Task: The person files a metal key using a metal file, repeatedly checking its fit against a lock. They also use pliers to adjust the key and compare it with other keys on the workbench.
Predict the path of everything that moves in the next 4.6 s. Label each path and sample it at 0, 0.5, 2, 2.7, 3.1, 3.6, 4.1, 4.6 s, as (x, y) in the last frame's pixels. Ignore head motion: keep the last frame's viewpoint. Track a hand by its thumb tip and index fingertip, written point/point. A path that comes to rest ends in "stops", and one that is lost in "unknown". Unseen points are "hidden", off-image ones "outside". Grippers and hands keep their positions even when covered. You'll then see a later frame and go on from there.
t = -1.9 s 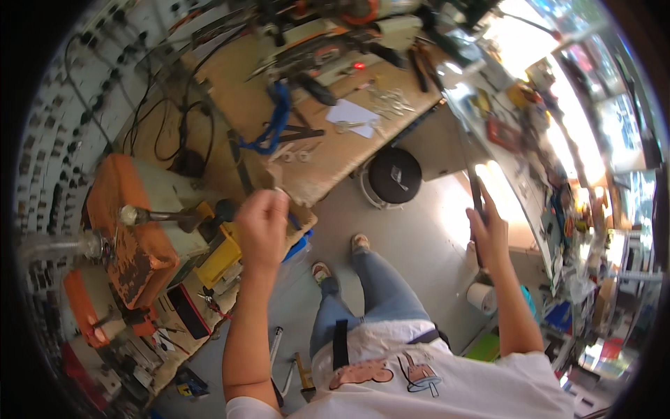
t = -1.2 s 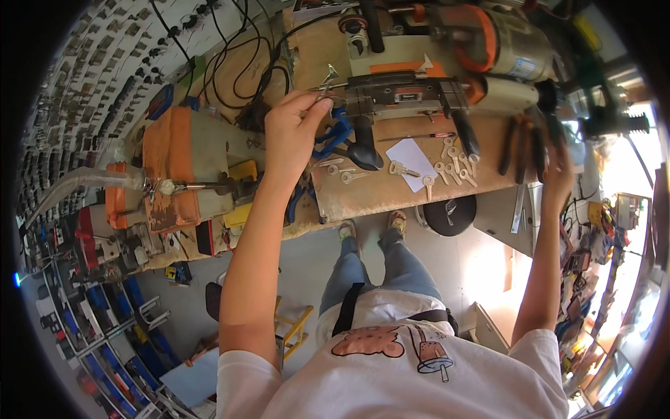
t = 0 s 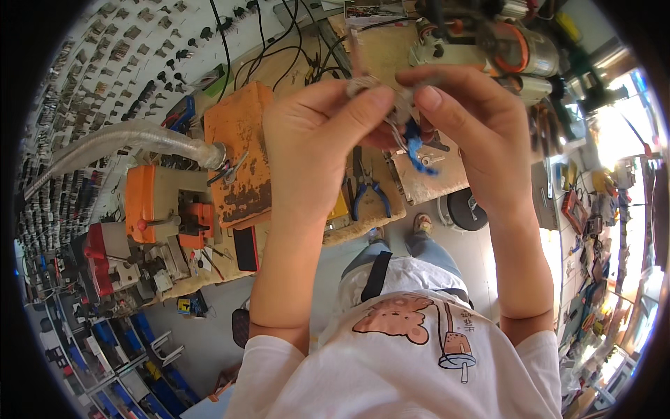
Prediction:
single round-headed metal key: (358, 65) (525, 195) (544, 290) (543, 281) (542, 281) (545, 279) (545, 269) (543, 266)
key bunch with blue ribbon: (408, 128) (515, 221) (537, 287) (533, 288) (531, 288) (533, 285) (534, 278) (536, 270)
left hand: (384, 94)/(386, 92) (495, 171)/(522, 153) (543, 289)/(536, 299) (543, 283)/(536, 292) (541, 280)/(536, 290) (545, 279)/(539, 288) (544, 272)/(539, 275) (541, 268)/(536, 273)
right hand: (419, 94)/(398, 74) (555, 210)/(529, 191) (554, 284)/(544, 279) (555, 282)/(539, 279) (551, 281)/(538, 274) (549, 286)/(540, 272) (547, 281)/(543, 270) (545, 278)/(542, 269)

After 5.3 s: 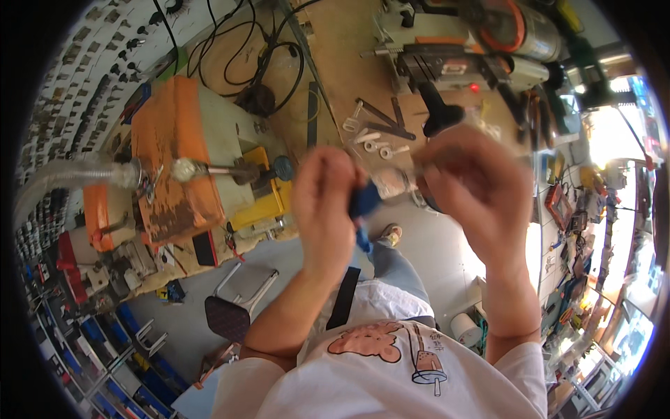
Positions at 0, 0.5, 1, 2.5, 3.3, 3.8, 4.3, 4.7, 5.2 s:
flat metal file with black handle: hidden hidden hidden (495, 104) (553, 185) (336, 191) (331, 193) (321, 173) (329, 188)
single round-headed metal key: hidden hidden (352, 171) (302, 188) (305, 191) (319, 185) stops
key bunch with blue ribbon: (375, 194) (348, 60) (312, 87) (312, 87) (312, 87) hidden hidden hidden hidden
left hand: (330, 151)/(347, 169) (323, 43)/(334, 50) (344, 185)/(347, 192) (300, 197)/(296, 197) (300, 197)/(295, 197) (318, 194)/(305, 192) (315, 188)/(304, 190) stops
right hand: (432, 175)/(425, 155) (329, 41)/(329, 35) (515, 26)/outside (337, 188)/(333, 180) (542, 207)/(546, 199) (358, 234)/(348, 210) (352, 245)/(343, 215) (346, 219)/(332, 187) (347, 232)/(333, 202)

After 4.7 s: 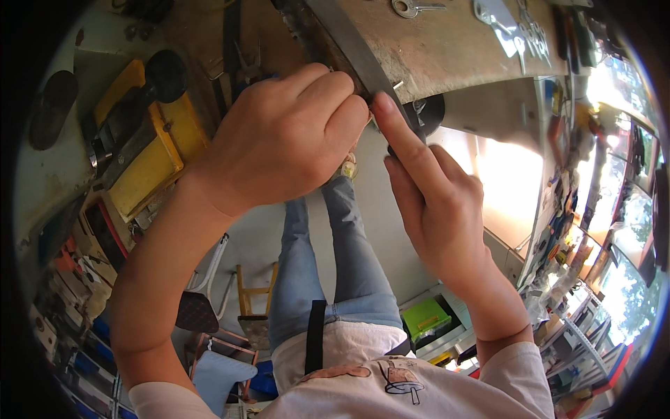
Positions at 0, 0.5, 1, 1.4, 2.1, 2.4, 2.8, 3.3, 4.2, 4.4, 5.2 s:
flat metal file with black handle: (372, 75) (398, 109) (372, 68) (415, 126) (412, 110) (397, 84) (396, 83) (419, 129) (479, 171) (477, 104) (429, 95)
single round-headed metal key: (373, 105) (372, 105) (377, 104) (378, 109) (373, 99) (373, 99) (378, 100) (382, 103) (390, 92) (392, 90) (399, 103)
left hand: (339, 120)/(329, 126) (346, 115)/(331, 119) (345, 115)/(333, 117) (346, 120)/(340, 119) (348, 112)/(345, 107) (353, 109)/(342, 113) (354, 111)/(347, 109) (355, 114)/(346, 115) (357, 111)/(346, 112) (357, 110)/(349, 112) (360, 128)/(351, 126)
right hand: (400, 170)/(383, 108) (403, 194)/(395, 139) (413, 177)/(395, 112) (425, 212)/(421, 162) (414, 192)/(411, 140) (406, 171)/(398, 113) (406, 185)/(402, 126) (434, 216)/(430, 170) (460, 236)/(477, 195) (451, 191)/(468, 121) (439, 178)/(429, 117)

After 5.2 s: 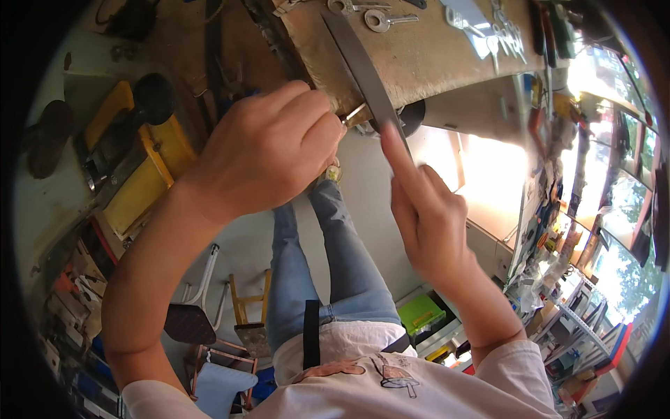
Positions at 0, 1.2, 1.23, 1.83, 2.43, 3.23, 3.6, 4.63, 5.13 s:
flat metal file with black handle: (379, 103) (360, 93) (350, 79) (338, 73) (487, 117) (554, 281) (547, 288) (479, 123) (363, 119)
single round-headed metal key: (353, 113) (348, 117) (345, 114) (347, 114) (327, 112) (527, 332) (524, 334) (352, 157) (327, 119)
left hand: (321, 139)/(311, 138) (319, 139)/(306, 140) (317, 138)/(305, 138) (316, 139)/(306, 137) (289, 134)/(285, 128) (519, 351)/(510, 354) (519, 353)/(500, 368) (330, 180)/(320, 164) (314, 124)/(311, 112)
right hand: (402, 176)/(384, 122) (389, 189)/(366, 125) (383, 178)/(355, 111) (382, 184)/(352, 117) (453, 185)/(473, 114) (567, 287)/(561, 233) (559, 296)/(553, 241) (401, 142)/(440, 98) (388, 190)/(376, 151)

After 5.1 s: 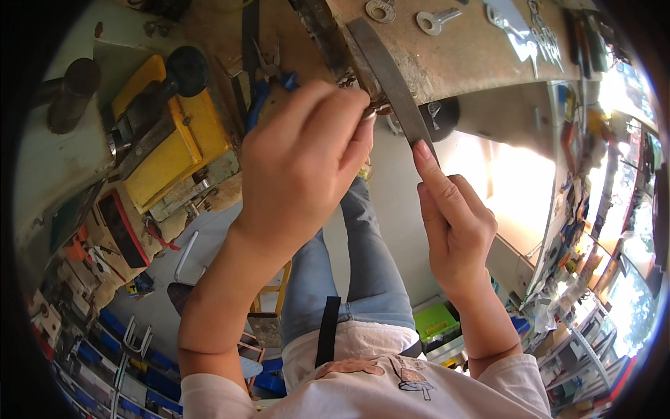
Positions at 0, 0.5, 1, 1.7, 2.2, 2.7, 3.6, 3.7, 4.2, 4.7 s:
flat metal file with black handle: (408, 115) (415, 119) (406, 133) (401, 125) (421, 128) (412, 122) (408, 123) (406, 114) (430, 133) (404, 90)
single round-headed metal key: (375, 110) (385, 111) (385, 114) (389, 112) (392, 111) (380, 107) (394, 109) (395, 109) (398, 109) (391, 112)
left hand: (361, 114)/(360, 100) (369, 122)/(365, 111) (352, 125)/(344, 126) (358, 123)/(344, 124) (354, 124)/(350, 128) (358, 114)/(343, 119) (357, 122)/(350, 127) (357, 126)/(350, 131) (358, 119)/(353, 123) (355, 121)/(350, 125)
right hand: (426, 190)/(419, 149) (428, 194)/(420, 150) (420, 212)/(409, 167) (421, 210)/(402, 150) (424, 208)/(423, 147) (432, 201)/(422, 149) (417, 204)/(409, 143) (414, 203)/(403, 139) (426, 206)/(421, 146) (421, 188)/(408, 119)

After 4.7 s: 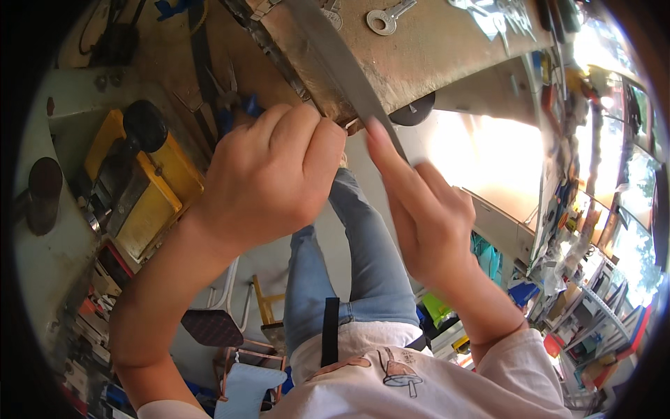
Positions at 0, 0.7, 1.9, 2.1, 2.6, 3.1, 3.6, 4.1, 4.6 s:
flat metal file with black handle: (362, 96) (373, 140) (350, 114) (385, 145) (391, 128) (451, 269) (470, 126) (498, 133) (443, 58)
single round-headed metal key: (351, 125) hidden (347, 123) (349, 122) (357, 117) (413, 123) (453, 130) (482, 137) (403, 37)
left hand: (316, 141)/(310, 148) (316, 145)/(313, 150) (315, 142)/(311, 147) (319, 138)/(314, 145) (326, 135)/(315, 147) (419, 246)/(416, 256) (411, 177)/(404, 179) (297, 65)/(283, 47) (328, 44)/(310, 23)
right hand: (398, 191)/(369, 129) (393, 211)/(369, 167) (397, 201)/(369, 146) (411, 219)/(393, 172) (421, 191)/(405, 147) (438, 253)/(424, 225) (468, 209)/(447, 191) (492, 128)/(485, 138) (431, 43)/(417, 44)

